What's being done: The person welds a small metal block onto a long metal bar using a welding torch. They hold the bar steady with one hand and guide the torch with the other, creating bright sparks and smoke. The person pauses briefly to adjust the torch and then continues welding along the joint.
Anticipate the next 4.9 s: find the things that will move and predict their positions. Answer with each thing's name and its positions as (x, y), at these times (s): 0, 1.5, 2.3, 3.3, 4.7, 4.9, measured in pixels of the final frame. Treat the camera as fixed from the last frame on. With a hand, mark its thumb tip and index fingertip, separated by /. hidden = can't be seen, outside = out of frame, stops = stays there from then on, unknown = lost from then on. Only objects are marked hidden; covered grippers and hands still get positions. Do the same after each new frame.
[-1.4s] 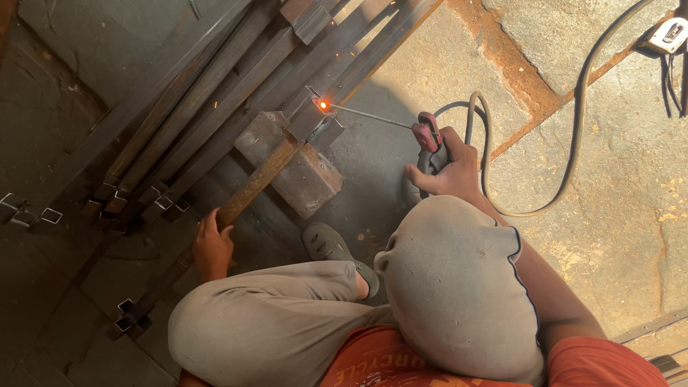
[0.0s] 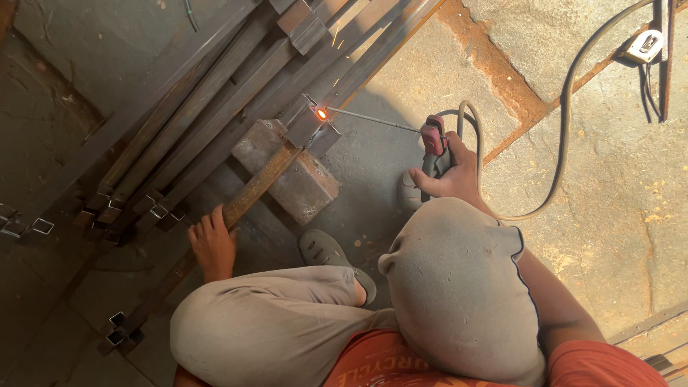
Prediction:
red electrode holder with welding rod: (434, 146) (415, 140) (408, 135) (405, 135) (416, 137) (426, 135)
long rusty metal bar with welded blocks: (279, 162) (270, 153) stops
left hand: (241, 222)/(219, 195) (214, 213)/(208, 184) (216, 216)/(208, 188) (212, 214)/(207, 189) (213, 215)/(202, 182) (225, 207)/(209, 180)
right hand: (413, 174)/(433, 153) (399, 168)/(417, 145) (391, 163)/(408, 138) (390, 163)/(408, 144) (397, 165)/(417, 144) (404, 163)/(426, 144)

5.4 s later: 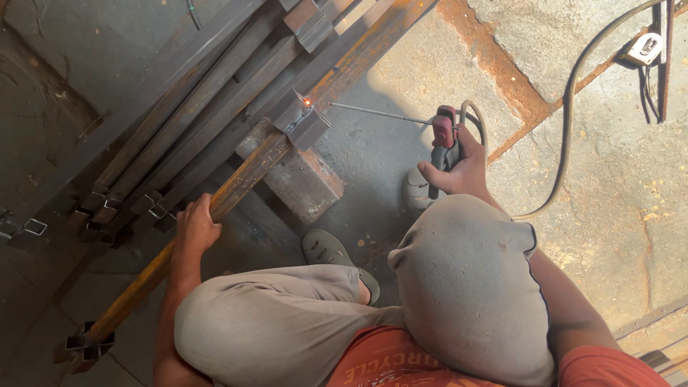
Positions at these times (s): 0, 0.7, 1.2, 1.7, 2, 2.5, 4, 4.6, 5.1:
red electrode holder with welding rod: (445, 138) (442, 141) (418, 140) (410, 139) (408, 136) (405, 135) (406, 139) (419, 137) (440, 137)
left hand: (223, 220)/(213, 191) (228, 218)/(231, 188) (224, 223)/(209, 200) (221, 225)/(205, 204) (219, 225)/(205, 204) (218, 227)/(204, 206) (217, 227)/(204, 208) (222, 224)/(203, 201) (223, 217)/(211, 194)
right hand: (423, 167)/(438, 139) (415, 166)/(435, 143) (398, 168)/(417, 148) (393, 167)/(410, 144) (391, 164)/(407, 139) (387, 164)/(403, 142) (389, 166)/(407, 145) (396, 163)/(420, 146) (414, 163)/(435, 142)

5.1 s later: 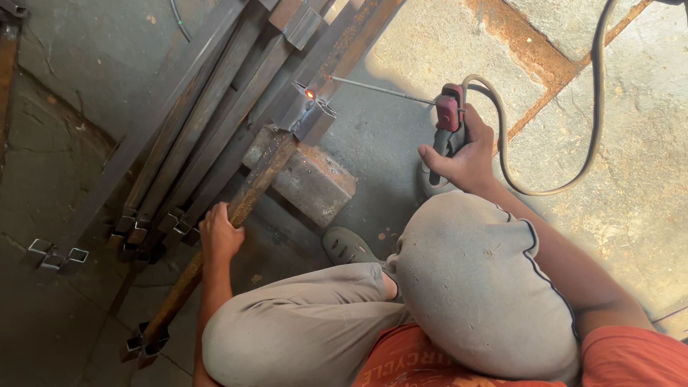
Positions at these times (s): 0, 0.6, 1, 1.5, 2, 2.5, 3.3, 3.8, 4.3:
red electrode holder with welding rod: (449, 119) (473, 119) (487, 112) (602, 80) outside (678, 14) (533, 82) (384, 210) (387, 180)
left hand: (243, 225)/(229, 204) (241, 226)/(235, 204) (245, 224)/(235, 205) (257, 208)/(246, 202) (265, 205)/(248, 191) (298, 255)/(266, 248) (274, 250)/(249, 245) (268, 204)/(252, 205) (264, 202)/(249, 202)
right hand: (424, 151)/(445, 125) (437, 143)/(460, 123) (449, 138)/(472, 121) (557, 95)/(571, 92) outside (568, 82)/(581, 59) (506, 127)/(526, 87) (389, 230)/(388, 200) (388, 200)/(393, 174)

